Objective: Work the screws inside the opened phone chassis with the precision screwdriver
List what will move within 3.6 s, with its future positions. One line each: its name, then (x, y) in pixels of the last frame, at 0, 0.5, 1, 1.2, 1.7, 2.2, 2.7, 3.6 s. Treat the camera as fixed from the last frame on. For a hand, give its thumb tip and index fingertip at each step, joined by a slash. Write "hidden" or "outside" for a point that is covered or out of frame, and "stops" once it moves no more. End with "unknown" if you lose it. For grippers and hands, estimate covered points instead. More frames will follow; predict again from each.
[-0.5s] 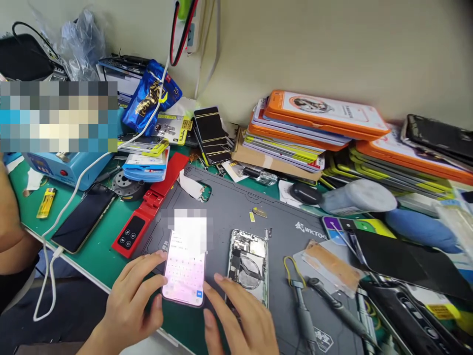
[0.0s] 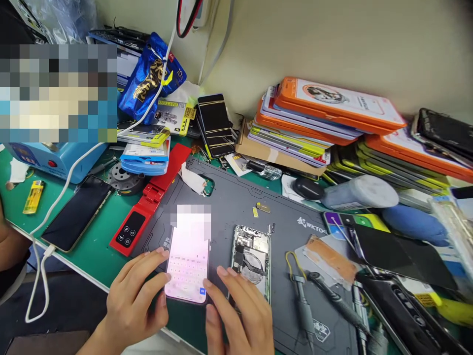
left hand: (158, 287)/(169, 276) (160, 287)/(170, 275) (162, 289)/(172, 276) (162, 291)/(172, 276) (162, 290)/(172, 278) (166, 295)/(179, 275) (161, 286)/(167, 267) (148, 290)/(163, 270)
right hand: (211, 300)/(202, 280) (210, 299)/(197, 280) (213, 300)/(200, 282) (216, 300)/(204, 284) (220, 299)/(206, 285) (211, 303)/(200, 282) (213, 297)/(202, 280) (185, 325)/(171, 300)

